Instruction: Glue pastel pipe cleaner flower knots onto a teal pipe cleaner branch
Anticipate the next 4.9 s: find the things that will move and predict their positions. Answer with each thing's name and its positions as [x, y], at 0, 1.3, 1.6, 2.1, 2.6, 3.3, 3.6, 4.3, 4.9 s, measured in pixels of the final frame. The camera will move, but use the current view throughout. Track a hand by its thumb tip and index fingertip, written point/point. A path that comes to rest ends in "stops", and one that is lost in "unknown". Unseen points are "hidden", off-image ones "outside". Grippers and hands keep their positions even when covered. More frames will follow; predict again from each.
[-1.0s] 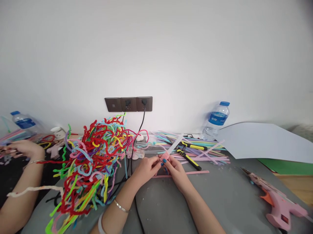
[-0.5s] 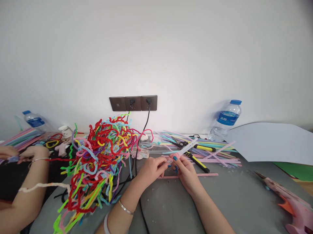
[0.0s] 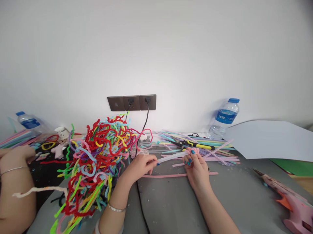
pink coiled pipe cleaner: [193, 151] [165, 159] [165, 161] [164, 157] [163, 158] [164, 157] stops
translucent white glue stick: [171, 157] hidden hidden hidden hidden hidden hidden [166, 169] [166, 169]
left hand: [156, 162]/[154, 170] [160, 165]/[168, 153] [161, 163]/[170, 154] [158, 159]/[165, 155] [157, 157]/[163, 158] [156, 155]/[161, 154] [157, 155]/[157, 156] [164, 158]/[160, 158] [164, 164]/[158, 162]
right hand: [194, 149]/[189, 151] [167, 158]/[163, 162] [167, 158]/[164, 166] [169, 155]/[168, 167] [168, 157]/[164, 160] [169, 156]/[165, 158] [169, 157]/[164, 159] [171, 155]/[166, 153] [170, 156]/[165, 153]

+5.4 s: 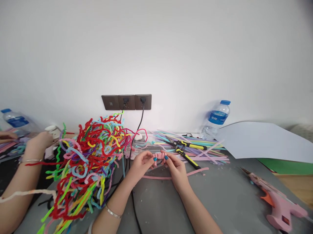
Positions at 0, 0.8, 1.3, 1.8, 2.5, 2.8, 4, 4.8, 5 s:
pink coiled pipe cleaner: [159, 156] [159, 159] [157, 157] [157, 158] [157, 160] [157, 160] [158, 166] [156, 162] [156, 161]
right hand: [164, 155]/[159, 153] [164, 156]/[163, 157] [163, 157]/[161, 155] [161, 158]/[160, 158] [159, 160]/[158, 161] [159, 160]/[159, 161] [160, 159]/[158, 158] [158, 160]/[157, 162] [157, 161]/[157, 163]

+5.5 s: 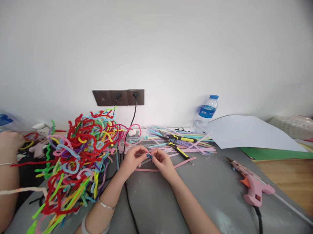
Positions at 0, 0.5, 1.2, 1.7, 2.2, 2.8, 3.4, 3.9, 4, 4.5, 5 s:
left hand: [149, 155]/[148, 154] [148, 153]/[148, 151] [149, 155]/[150, 154] [150, 156]/[152, 154] [150, 156]/[151, 155] [152, 156]/[152, 155] [150, 155]/[151, 153] [145, 147]/[146, 146] [145, 147]/[146, 150] [148, 151]/[145, 155] [149, 157]/[149, 158]
right hand: [149, 155]/[151, 157] [150, 154]/[151, 156] [150, 154]/[152, 158] [152, 153]/[153, 156] [153, 153]/[153, 156] [153, 153]/[154, 155] [151, 153]/[152, 157] [157, 150]/[157, 152] [158, 149]/[158, 151] [157, 150]/[158, 152] [154, 152]/[156, 157]

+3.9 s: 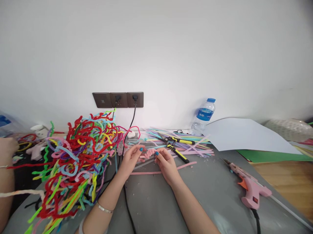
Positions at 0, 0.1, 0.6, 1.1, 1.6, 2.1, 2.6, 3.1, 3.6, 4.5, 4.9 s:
left hand: [144, 149]/[145, 148] [144, 149]/[145, 152] [147, 153]/[144, 157] [148, 159]/[148, 160] [146, 157]/[147, 155] [146, 151]/[146, 153] [150, 157]/[149, 157] [148, 156]/[149, 157] [147, 156]/[151, 157] [147, 158]/[150, 161] [145, 158]/[149, 160]
right hand: [156, 152]/[155, 154] [157, 151]/[156, 153] [156, 152]/[156, 154] [153, 154]/[155, 159] [153, 154]/[156, 159] [152, 156]/[156, 160] [152, 155]/[156, 160] [152, 154]/[155, 160] [152, 155]/[154, 160] [151, 158]/[153, 161] [150, 159]/[152, 162]

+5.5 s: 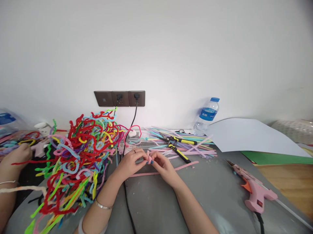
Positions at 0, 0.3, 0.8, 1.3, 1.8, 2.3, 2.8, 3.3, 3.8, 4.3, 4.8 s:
pink coiled pipe cleaner: [149, 158] [149, 155] [152, 157] [152, 156] [155, 156] [156, 155] [155, 158] [154, 159] [153, 157] [152, 157] [151, 157]
left hand: [147, 159]/[148, 162] [146, 156]/[148, 159] [149, 157]/[151, 160] [147, 156]/[148, 158] [146, 155]/[148, 158] [148, 160]/[150, 162] [151, 157]/[152, 160] [149, 156]/[150, 159] [145, 155]/[151, 158] [146, 157]/[146, 156] [148, 157]/[145, 156]
right hand: [150, 160]/[151, 163] [150, 159]/[150, 158] [150, 158]/[148, 161] [153, 156]/[150, 159] [157, 153]/[154, 154] [156, 153]/[154, 155] [152, 159]/[150, 157] [150, 162]/[149, 159] [153, 158]/[150, 157] [151, 160]/[148, 153] [151, 157]/[151, 157]

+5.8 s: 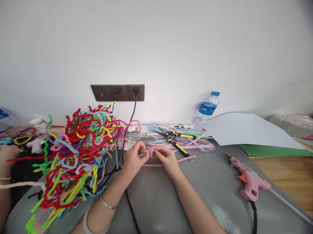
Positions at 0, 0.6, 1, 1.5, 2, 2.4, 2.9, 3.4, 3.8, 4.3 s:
right hand: [153, 151]/[151, 149] [153, 150]/[154, 153] [151, 152]/[152, 153] [155, 147]/[155, 150] [154, 148]/[152, 148] [153, 148]/[152, 151] [158, 146]/[156, 151] [150, 152]/[152, 156] [151, 151]/[151, 153] [152, 150]/[151, 153]

